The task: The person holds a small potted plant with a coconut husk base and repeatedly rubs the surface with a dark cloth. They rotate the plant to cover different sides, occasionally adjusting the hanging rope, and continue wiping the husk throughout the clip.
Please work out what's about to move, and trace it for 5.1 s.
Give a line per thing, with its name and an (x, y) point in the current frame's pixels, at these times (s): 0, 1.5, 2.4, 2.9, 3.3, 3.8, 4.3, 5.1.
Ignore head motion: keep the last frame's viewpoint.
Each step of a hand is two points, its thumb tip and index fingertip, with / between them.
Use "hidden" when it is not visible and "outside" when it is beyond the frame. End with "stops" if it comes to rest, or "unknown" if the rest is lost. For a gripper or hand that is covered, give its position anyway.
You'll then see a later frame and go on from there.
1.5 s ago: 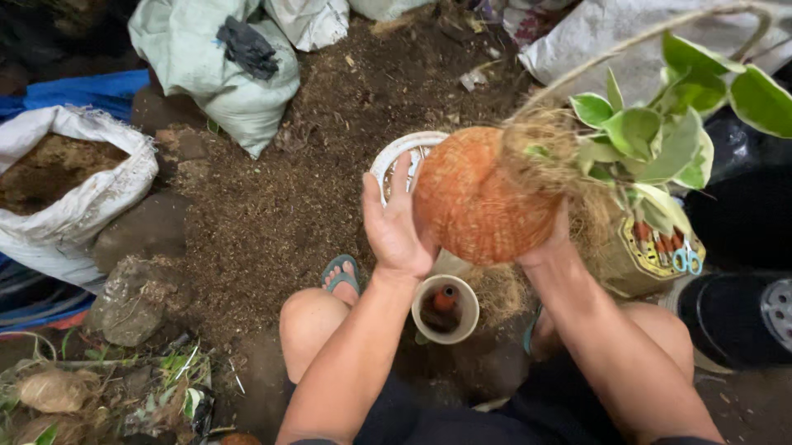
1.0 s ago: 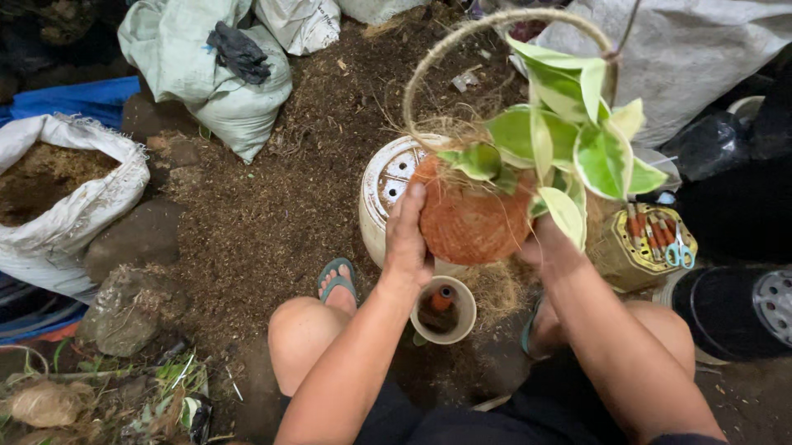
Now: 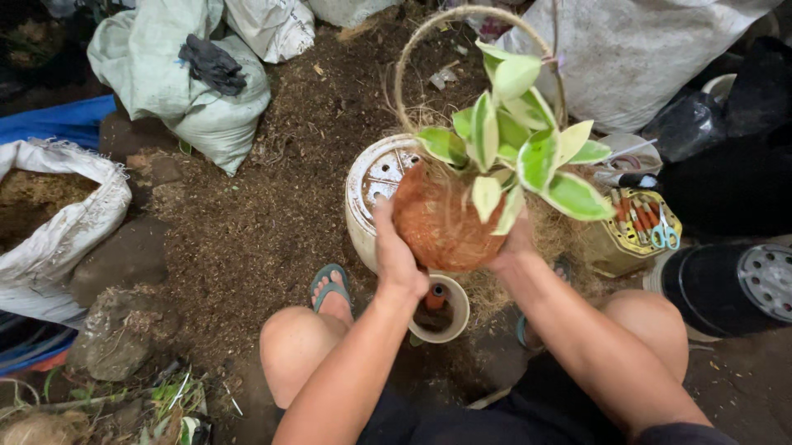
coconut husk ball planter with variegated plant and rope loop: (453, 213) (391, 190) (310, 182) (415, 229) (389, 219) (384, 215) (412, 251) (408, 238)
dark gray cloth: hidden (560, 144) (465, 332) (475, 274) (483, 224) (425, 337) hidden hidden
left hand: (384, 196)/(414, 181) (309, 181)/(351, 153) (232, 199)/(268, 157) (328, 224)/(371, 195) (334, 234)/(350, 190) (319, 243)/(343, 195) (333, 252)/(365, 210) (340, 251)/(368, 218)
right hand: (508, 179)/(474, 174) (552, 154)/(525, 126) (478, 378)/(468, 333) (410, 191)/(404, 185) (481, 246)/(460, 226) (426, 346)/(416, 336) (408, 237)/(404, 236) (412, 257)/(408, 252)

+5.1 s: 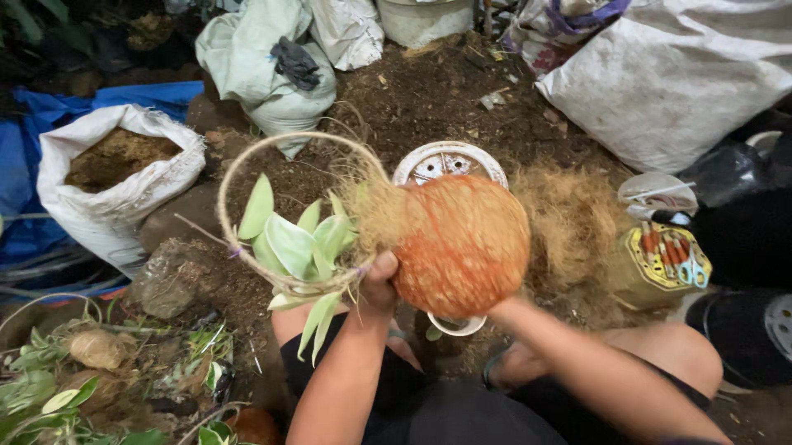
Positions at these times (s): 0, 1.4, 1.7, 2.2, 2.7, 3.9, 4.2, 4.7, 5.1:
coconut husk ball planter with variegated plant and rope loop: (453, 245) (452, 297) (434, 266) (468, 296) (443, 255) (431, 260) (453, 293) (434, 265) (460, 292)
dark gray cloth: hidden (459, 219) (436, 378) (448, 200) (481, 337) (489, 314) (485, 318) (479, 324) (465, 194)
left hand: (389, 245)/(416, 222) (387, 256)/(405, 235) (375, 244)/(391, 226) (392, 267)/(409, 248) (394, 252)/(404, 238) (391, 252)/(397, 243) (423, 264)/(424, 257) (423, 249)/(414, 239) (430, 259)/(433, 245)
right hand: (451, 266)/(447, 261) (453, 234)/(449, 234) (449, 390)/(443, 376) (458, 221)/(449, 219) (478, 342)/(471, 330) (492, 314)/(478, 306) (454, 238)/(441, 228) (480, 330)/(476, 315) (461, 216)/(456, 210)

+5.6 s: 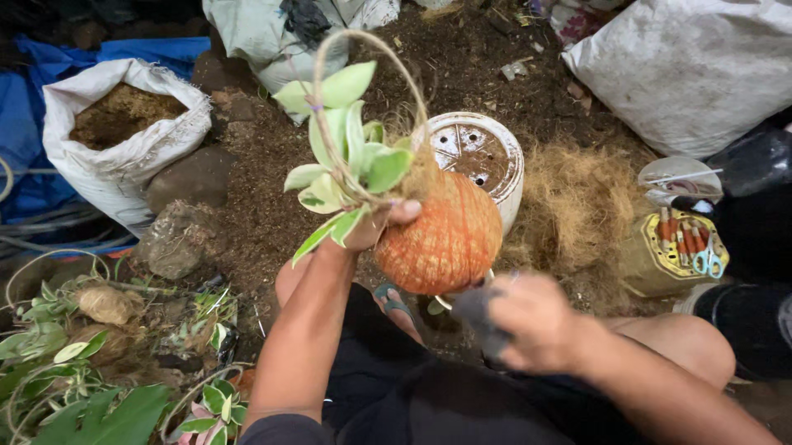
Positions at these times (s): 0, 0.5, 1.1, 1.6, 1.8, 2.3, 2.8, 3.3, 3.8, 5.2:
coconut husk ball planter with variegated plant and rope loop: (436, 229) (435, 256) (456, 299) (453, 241) (436, 221) (460, 275) (434, 229) (449, 254) (432, 226) (428, 217)
dark gray cloth: (480, 316) (464, 190) (519, 167) (462, 295) (443, 338) (499, 155) (443, 326) (459, 317) (478, 307) (461, 334)
left hand: (418, 208)/(410, 175) (402, 227)/(406, 205) (424, 290)/(443, 229) (424, 238)/(430, 188) (429, 210)/(433, 181) (454, 263)/(456, 216) (426, 203)/(432, 174) (417, 216)/(439, 188) (392, 193)/(421, 181) (352, 197)/(399, 176)
right hand: (481, 319)/(478, 304) (471, 192)/(458, 188) (504, 167)/(499, 164) (445, 294)/(443, 286) (449, 344)/(443, 332) (499, 173)/(487, 170) (444, 328)/(438, 321) (469, 214)/(458, 208) (477, 313)/(471, 303) (468, 332)/(457, 326)

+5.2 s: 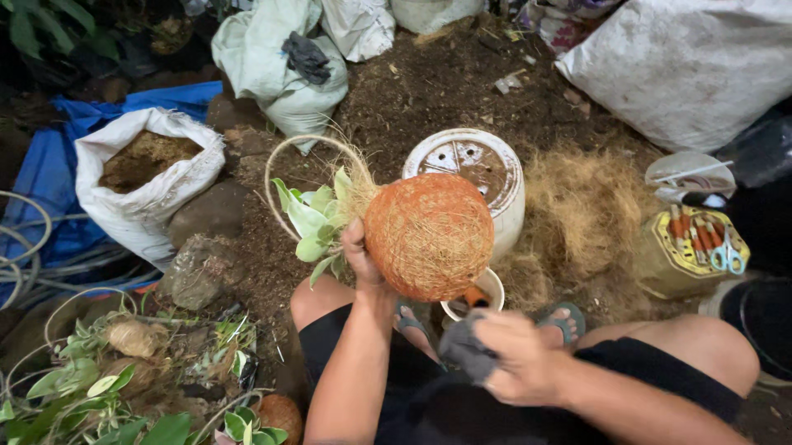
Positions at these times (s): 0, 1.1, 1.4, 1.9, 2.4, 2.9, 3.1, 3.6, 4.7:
coconut husk ball planter with variegated plant and rope loop: (427, 235) (453, 274) (404, 229) (413, 218) (439, 265) (450, 268) (458, 284) (480, 331) (470, 282)
dark gray cloth: (467, 347) (491, 157) (443, 306) (442, 333) (473, 276) (505, 218) (509, 224) (505, 288) (480, 217)
left hand: (353, 220)/(397, 197) (374, 248)/(418, 211) (334, 221)/(367, 192) (346, 215)/(381, 190) (376, 222)/(408, 216) (385, 223)/(420, 210) (397, 234)/(450, 225) (444, 280)/(476, 282) (419, 237)/(445, 230)
right hand: (473, 345)/(462, 340) (490, 177)/(479, 174) (444, 297)/(442, 287) (450, 341)/(454, 329) (448, 239)/(439, 218) (496, 237)/(490, 231) (497, 224)/(490, 224) (501, 284)/(502, 283) (476, 231)/(471, 231)

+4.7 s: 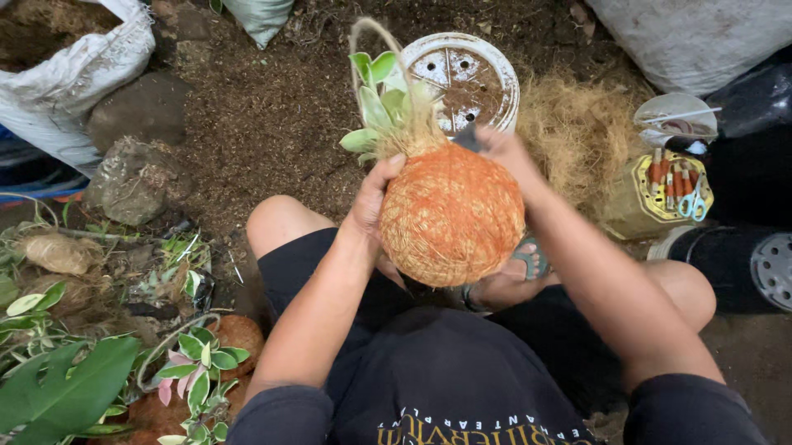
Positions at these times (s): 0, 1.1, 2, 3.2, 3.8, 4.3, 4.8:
coconut husk ball planter with variegated plant and rope loop: (450, 213) (422, 179) (461, 198) (448, 198) (442, 176) (434, 164) (430, 162)
dark gray cloth: (469, 138) (442, 260) (503, 125) (472, 88) (499, 186) (504, 194) (510, 203)
left hand: (397, 157)/(428, 151) (361, 134)/(402, 127) (393, 155)/(435, 161) (388, 152)/(424, 144) (383, 131)/(421, 128) (360, 124)/(410, 112) (362, 127)/(404, 116)
right hand: (462, 155)/(457, 154) (445, 264)/(438, 251) (502, 132)/(487, 135) (464, 105)/(458, 103) (481, 200)/(476, 188) (455, 220)/(455, 196) (488, 233)/(495, 202)

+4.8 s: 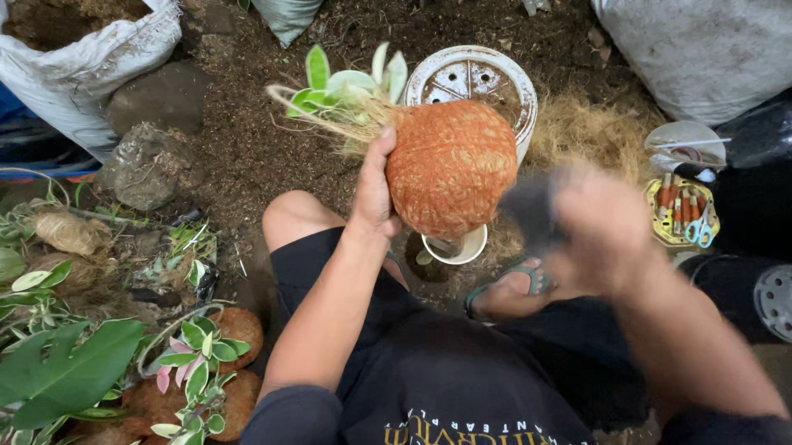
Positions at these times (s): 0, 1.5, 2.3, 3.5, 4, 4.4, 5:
coconut husk ball planter with variegated plant and rope loop: (449, 167) (470, 190) (466, 191) (456, 170) (428, 150) (451, 164) (467, 162)
dark gray cloth: (532, 210) (494, 111) (545, 85) hidden (475, 281) (507, 215) hidden
left hand: (386, 127)/(427, 121) (407, 133)/(451, 133) (408, 136)/(445, 135) (377, 124)/(426, 111) (358, 118)/(404, 108) (385, 121)/(424, 118) (393, 118)/(442, 112)
right hand: (509, 238)/(517, 209) (489, 131)/(483, 124) (530, 112)/(520, 100) (472, 194)/(463, 184) (471, 291)/(471, 279) (497, 256)/(507, 215) (466, 187)/(462, 162)

